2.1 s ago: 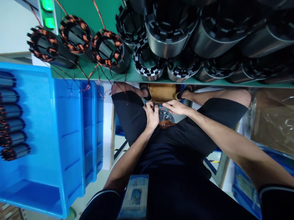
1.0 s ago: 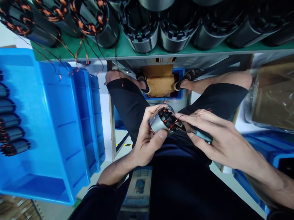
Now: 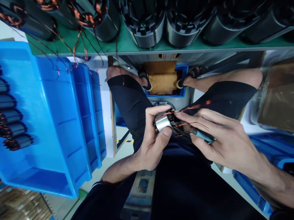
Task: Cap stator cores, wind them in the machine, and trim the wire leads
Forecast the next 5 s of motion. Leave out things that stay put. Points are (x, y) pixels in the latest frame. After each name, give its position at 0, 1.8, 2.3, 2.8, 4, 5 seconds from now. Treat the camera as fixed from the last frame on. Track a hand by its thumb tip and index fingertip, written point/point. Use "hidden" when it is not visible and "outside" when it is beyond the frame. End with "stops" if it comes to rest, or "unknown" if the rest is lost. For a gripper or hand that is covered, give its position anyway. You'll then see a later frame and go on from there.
teal-handled wire cutters: (197, 132) hidden hidden (161, 127) (199, 135) (187, 135)
copper-wound stator: hidden (11, 171) (18, 162) outside (17, 155) (17, 155)
copper-wound stator: (25, 13) (25, 13) (25, 13) (25, 13) (157, 136) (152, 118)

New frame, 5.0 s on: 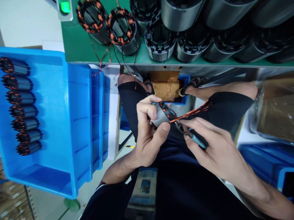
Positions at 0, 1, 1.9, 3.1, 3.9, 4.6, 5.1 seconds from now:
teal-handled wire cutters: (191, 134) (188, 131) (177, 107) (198, 132) (199, 129) (199, 123) (200, 125)
copper-wound stator: (162, 116) (162, 117) (163, 113) (168, 122) (171, 120) (174, 121) (176, 122)
left hand: (169, 124)/(156, 119) (169, 125)/(159, 122) (170, 124)/(162, 106) (179, 131)/(174, 109) (174, 127)/(175, 108) unknown
right hand: (186, 135)/(175, 125) (175, 131)/(172, 126) (166, 120)/(169, 118) (189, 131)/(179, 119) (191, 128)/(180, 116) (197, 125)/(185, 105) (194, 126)/(183, 108)

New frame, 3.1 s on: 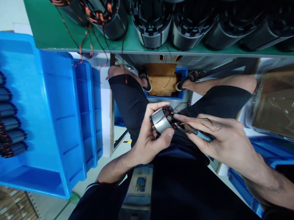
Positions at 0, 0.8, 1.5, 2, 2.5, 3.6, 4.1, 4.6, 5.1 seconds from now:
teal-handled wire cutters: (195, 131) (196, 128) (197, 121) (197, 123) (194, 124) hidden hidden (156, 116) (178, 121)
copper-wound stator: (162, 120) (167, 119) (170, 120) (172, 121) (173, 124) (54, 150) (35, 157) (17, 161) (17, 161)
copper-wound stator: (71, 9) (71, 9) (71, 9) (71, 9) (71, 9) (71, 9) (71, 9) (71, 9) outside
left hand: (175, 131)/(169, 106) (169, 126)/(170, 104) unknown
right hand: (186, 129)/(174, 117) (187, 126)/(175, 113) (194, 122)/(182, 102) (190, 124)/(179, 105) (192, 123)/(178, 107) unknown

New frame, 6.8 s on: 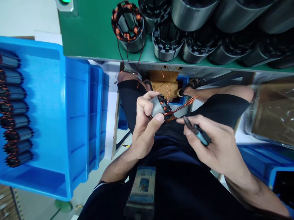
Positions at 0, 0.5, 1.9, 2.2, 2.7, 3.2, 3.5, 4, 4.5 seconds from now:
teal-handled wire cutters: (197, 131) (190, 132) (179, 105) (192, 131) (198, 130) (197, 131) (196, 128) (194, 120) (195, 127)
copper-wound stator: (159, 107) (165, 111) (164, 108) (169, 122) (168, 118) (169, 117) (169, 116) (170, 117) (173, 127)
left hand: (165, 116)/(150, 115) (171, 122)/(158, 123) (171, 120)/(166, 107) (163, 127)/(174, 107) (168, 122)/(168, 109) (172, 124)/(170, 109) (174, 119)/(170, 108) (174, 123)/(169, 107) (184, 142)/(176, 114)
right hand: (185, 129)/(179, 123) (183, 129)/(174, 126) (166, 115)/(175, 115) (175, 133)/(182, 134) (192, 129)/(178, 116) (192, 128)/(180, 118) (187, 125)/(178, 117) (191, 119)/(179, 102) (195, 124)/(182, 109)

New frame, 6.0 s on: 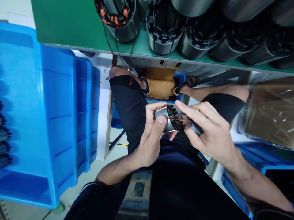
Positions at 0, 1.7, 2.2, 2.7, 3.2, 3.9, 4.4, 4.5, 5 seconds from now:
teal-handled wire cutters: (192, 125) hidden (162, 121) (189, 125) (207, 130) (226, 116) (186, 136) (186, 135) (189, 137)
copper-wound stator: (167, 119) (10, 171) stops
copper-wound stator: (118, 16) (118, 16) (118, 16) (112, 9) (167, 127) (167, 119) (161, 116) (161, 116) (161, 118)
left hand: (164, 113)/(166, 108) (15, 170)/outside (22, 132)/outside (130, 32)/outside (183, 141)/(175, 124) (172, 128)/(158, 126) (169, 128)/(154, 128) (170, 128)/(155, 129) (173, 132)/(157, 133)

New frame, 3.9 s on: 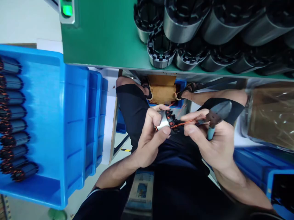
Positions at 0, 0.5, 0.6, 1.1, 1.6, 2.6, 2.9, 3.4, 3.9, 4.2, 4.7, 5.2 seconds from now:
teal-handled wire cutters: (216, 118) (185, 137) (185, 136) (187, 138) (165, 101) (182, 123) (188, 130) (192, 137) (188, 132) (188, 132) (188, 127) (186, 117)
copper-wound stator: (166, 122) (160, 118) (161, 119) (161, 120) (155, 96) (165, 118) (162, 122) (165, 126) (161, 123) (162, 123) (160, 121) (165, 112)
left hand: (170, 129)/(158, 127) (167, 128)/(155, 129) (168, 129)/(156, 130) (170, 132)/(157, 133) (162, 94)/(156, 97) (158, 127)/(160, 103) (162, 127)/(166, 110) (166, 132)/(169, 113) (160, 121)/(162, 111) (161, 119)/(163, 110) (159, 120)/(161, 109) (167, 107)/(163, 102)
right hand: (184, 125)/(182, 124) (182, 137)/(172, 131) (183, 137)/(173, 132) (179, 138)/(175, 136) (162, 97)/(164, 108) (166, 133)/(173, 128) (176, 133)/(171, 125) (187, 134)/(174, 120) (182, 131)/(169, 120) (182, 130)/(170, 117) (185, 125)/(170, 107) (179, 117)/(169, 107)

